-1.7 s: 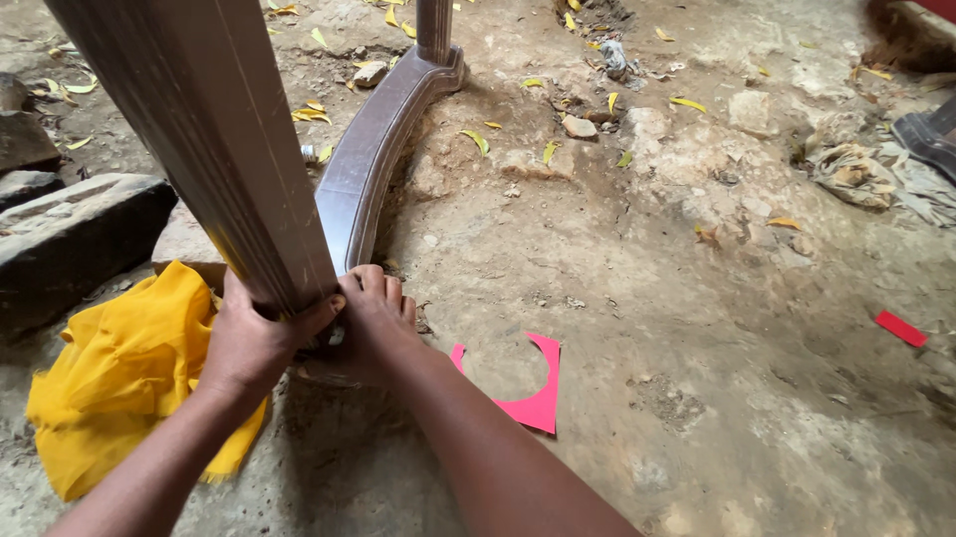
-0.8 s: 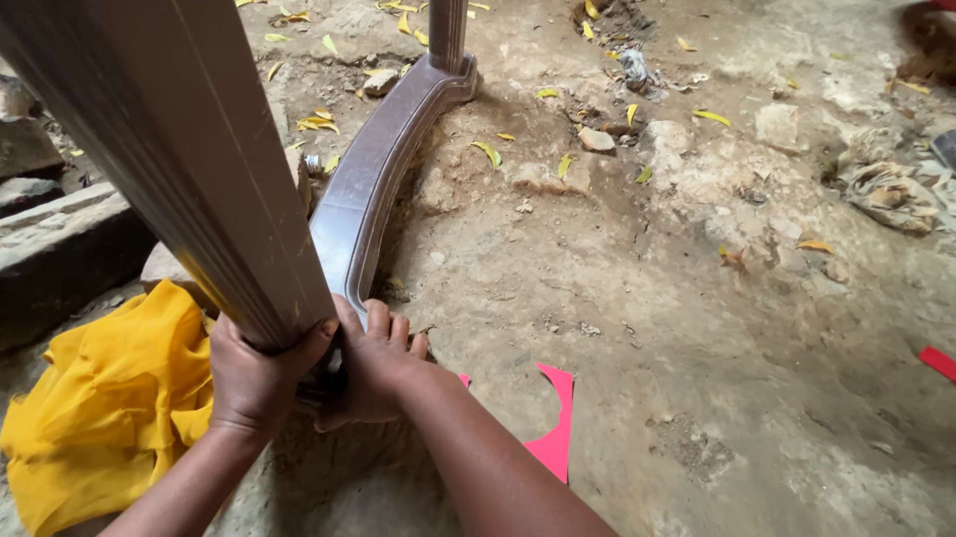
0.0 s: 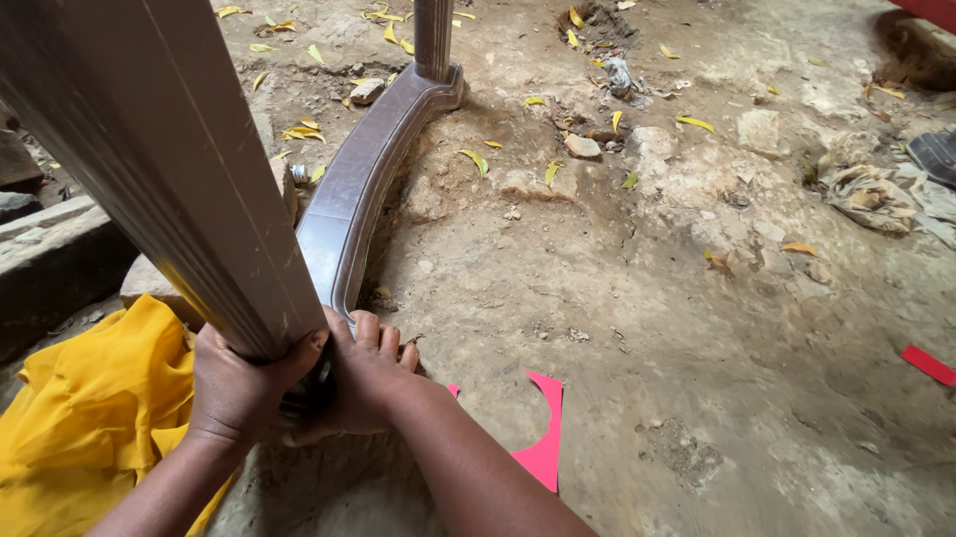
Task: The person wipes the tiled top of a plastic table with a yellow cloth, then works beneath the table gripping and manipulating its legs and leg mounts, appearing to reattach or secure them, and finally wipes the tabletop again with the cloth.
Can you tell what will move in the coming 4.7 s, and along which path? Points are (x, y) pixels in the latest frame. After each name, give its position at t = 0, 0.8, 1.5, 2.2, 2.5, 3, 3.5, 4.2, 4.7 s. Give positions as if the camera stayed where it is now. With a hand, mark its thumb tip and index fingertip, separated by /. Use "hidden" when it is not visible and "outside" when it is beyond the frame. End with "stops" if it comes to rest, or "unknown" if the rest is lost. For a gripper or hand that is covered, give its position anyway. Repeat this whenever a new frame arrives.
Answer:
brown plastic table leg: (172, 172) (174, 149) (155, 134) (174, 141) (180, 129) (156, 101) (159, 134) (120, 102) (132, 118)
left hand: (319, 338)/(293, 327) (288, 385)/(270, 314) (296, 413)/(280, 331) (296, 406)/(295, 321) (176, 269)/(221, 244) (260, 278)/(259, 236) (245, 269)/(240, 233) (215, 285)/(237, 255) (210, 283)/(247, 255)
right hand: (295, 450)/(323, 296) (255, 382)/(278, 270) (262, 378)/(272, 253) (281, 380)/(285, 262) (318, 293)/(335, 209) (251, 336)/(273, 226) (245, 337)/(260, 231) (237, 353)/(261, 240) (241, 355)/(267, 249)

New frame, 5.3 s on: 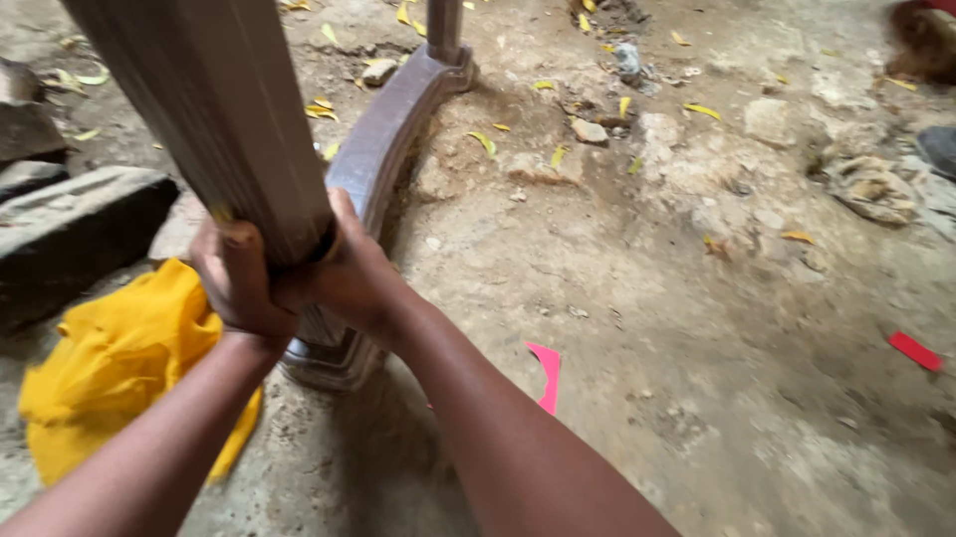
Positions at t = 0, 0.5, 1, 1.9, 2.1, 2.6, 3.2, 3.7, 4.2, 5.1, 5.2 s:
brown plastic table leg: (232, 134) (222, 144) (198, 113) (149, 42) (142, 32) outside stops
left hand: (244, 217)/(267, 217) (207, 238)/(269, 223) (210, 229)/(267, 204) (296, 259)/(268, 236) (296, 254)/(261, 234) (395, 210)/(348, 257) outside/(528, 24) outside (816, 3)/outside (773, 198)/(758, 64) (774, 206)/(772, 70)
right hand: (276, 290)/(297, 198) (266, 313)/(294, 218) (267, 301)/(290, 203) (289, 337)/(324, 253) (287, 334)/(320, 245) (438, 239)/(418, 171) (583, 170)/(560, 102) (723, 160)/(740, 88) (815, 239)/(819, 186) (861, 295)/(850, 208) (841, 309)/(826, 221)

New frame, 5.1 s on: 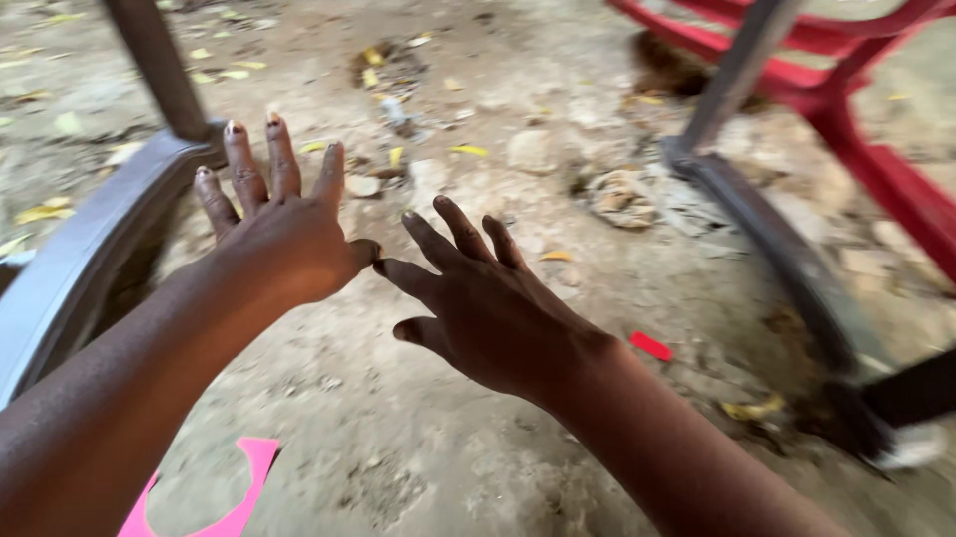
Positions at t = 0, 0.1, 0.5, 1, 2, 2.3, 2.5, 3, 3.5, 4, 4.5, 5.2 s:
brown plastic table leg: (914, 391) (914, 391) (914, 391) (914, 391) (914, 391) (914, 391) (914, 391) (914, 391) (914, 391) (914, 391) (905, 237) (885, 232)
left hand: (381, 251)/(334, 140) (373, 261)/(331, 147) (380, 348)/(323, 255) (427, 529)/(319, 393) outside outside/(515, 531) outside/(645, 468) outside (899, 394)/(834, 341) (861, 411)/(819, 370) (835, 413)/(783, 363) (843, 415)/(796, 355)
right hand: (398, 337)/(382, 261) (397, 351)/(379, 273) (439, 433)/(405, 339) outside/(403, 436) outside outside outside outside/(953, 424) (950, 448)/(905, 438) (930, 402)/(894, 375) outside/(923, 301) outside/(899, 307)

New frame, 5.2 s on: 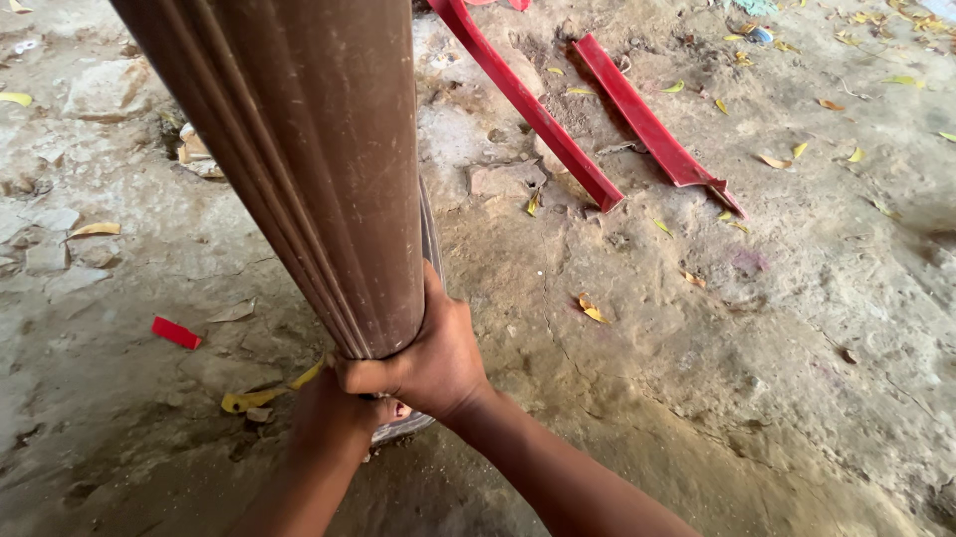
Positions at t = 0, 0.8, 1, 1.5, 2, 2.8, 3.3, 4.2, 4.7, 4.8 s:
brown plastic table leg: (314, 172) (338, 212) (344, 209) (342, 194) (341, 168) (274, 124) (281, 120) (293, 137) (315, 144) (326, 151)
left hand: (408, 396)/(383, 326) (401, 349)/(370, 330) (400, 350)/(375, 328) (394, 352)/(380, 328) (393, 357)/(377, 323) (426, 324)/(356, 270) (420, 310)/(362, 267) (433, 315)/(382, 281) (445, 313)/(384, 279) (447, 312)/(387, 278)
right hand: (335, 378)/(389, 269) (346, 348)/(405, 266) (349, 346)/(404, 263) (347, 343)/(409, 250) (341, 351)/(398, 268) (398, 406)/(393, 300) (406, 360)/(409, 289) (435, 306)/(456, 318) (449, 312)/(456, 331) (449, 316)/(464, 286)

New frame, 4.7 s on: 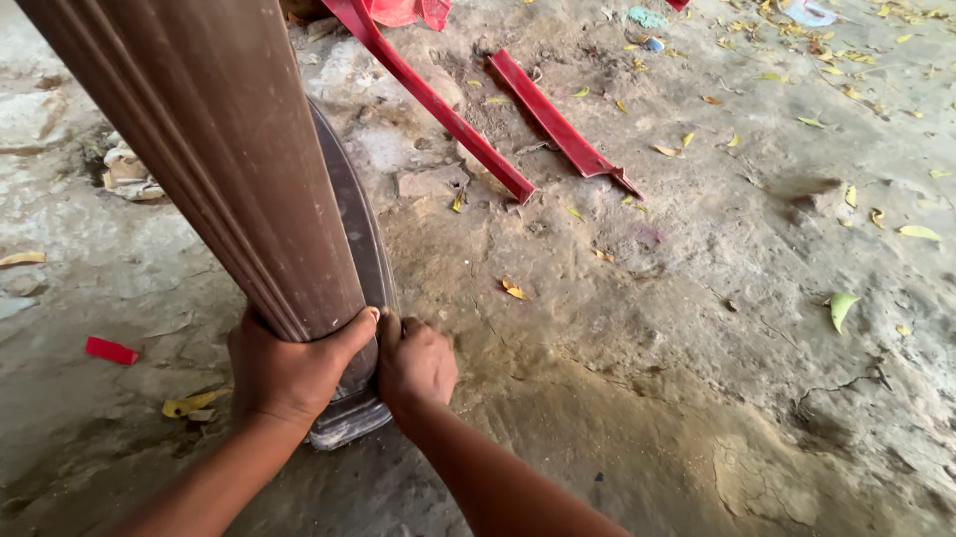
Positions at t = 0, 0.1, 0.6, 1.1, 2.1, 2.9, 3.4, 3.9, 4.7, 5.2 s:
brown plastic table leg: (224, 172) (232, 176) (244, 195) (255, 201) (241, 183) (217, 188) (246, 198) (260, 198) (217, 169) (215, 187)
left hand: (373, 314)/(317, 290) (375, 312)/(320, 288) (355, 329)/(325, 283) (333, 409)/(325, 360) (341, 420)/(324, 355) (357, 322)/(283, 283) (367, 329)/(284, 277) (379, 334)/(296, 271) (306, 417)/(303, 367) (309, 428)/(301, 380)
right hand: (389, 318)/(400, 336) (387, 321)/(400, 293) (291, 373)/(348, 290) (279, 371)/(345, 294) (279, 381)/(345, 300) (373, 299)/(409, 306) (397, 305)/(411, 343) (392, 318)/(402, 361) (266, 375)/(319, 278) (264, 381)/(318, 287)

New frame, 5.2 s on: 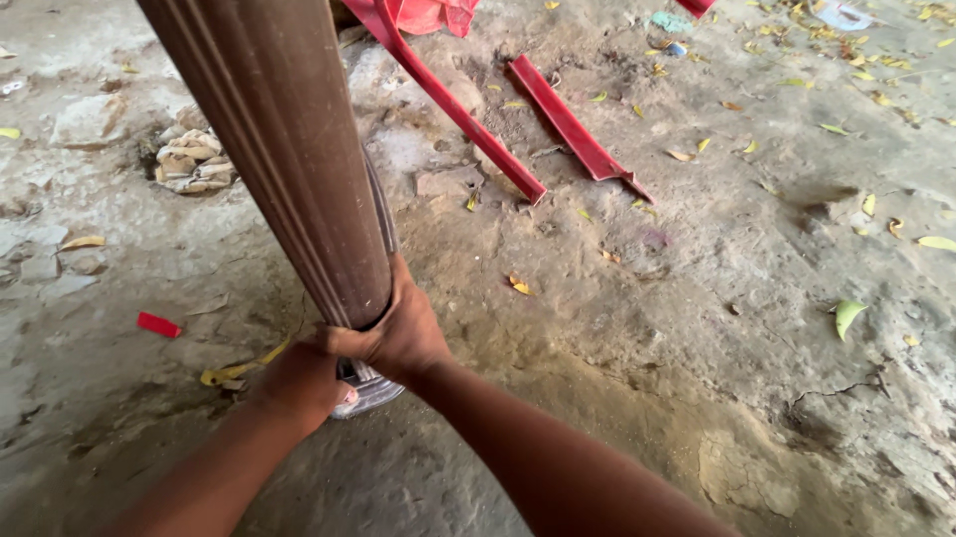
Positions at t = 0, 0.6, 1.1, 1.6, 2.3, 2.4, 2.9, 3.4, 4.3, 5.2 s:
brown plastic table leg: (284, 164) (332, 166) (362, 177) (368, 162) (377, 167) (378, 174) (375, 171) (362, 155) (355, 154) (354, 150)
left hand: (352, 394)/(345, 350) (347, 389)/(341, 349) (346, 391)/(349, 337) (336, 391)/(328, 316) (350, 405)/(336, 309) (354, 406)/(346, 313) (355, 401)/(337, 309) (355, 402)/(335, 306) (336, 391)/(341, 303) (334, 337)/(347, 312)
right hand: (322, 340)/(368, 261) (317, 321)/(368, 263) (316, 320)/(376, 257) (315, 319)/(376, 262) (321, 308)/(370, 265) (321, 309)/(372, 265) (322, 305)/(375, 274) (307, 309)/(359, 265) (309, 329)/(353, 266) (306, 324)/(356, 264)

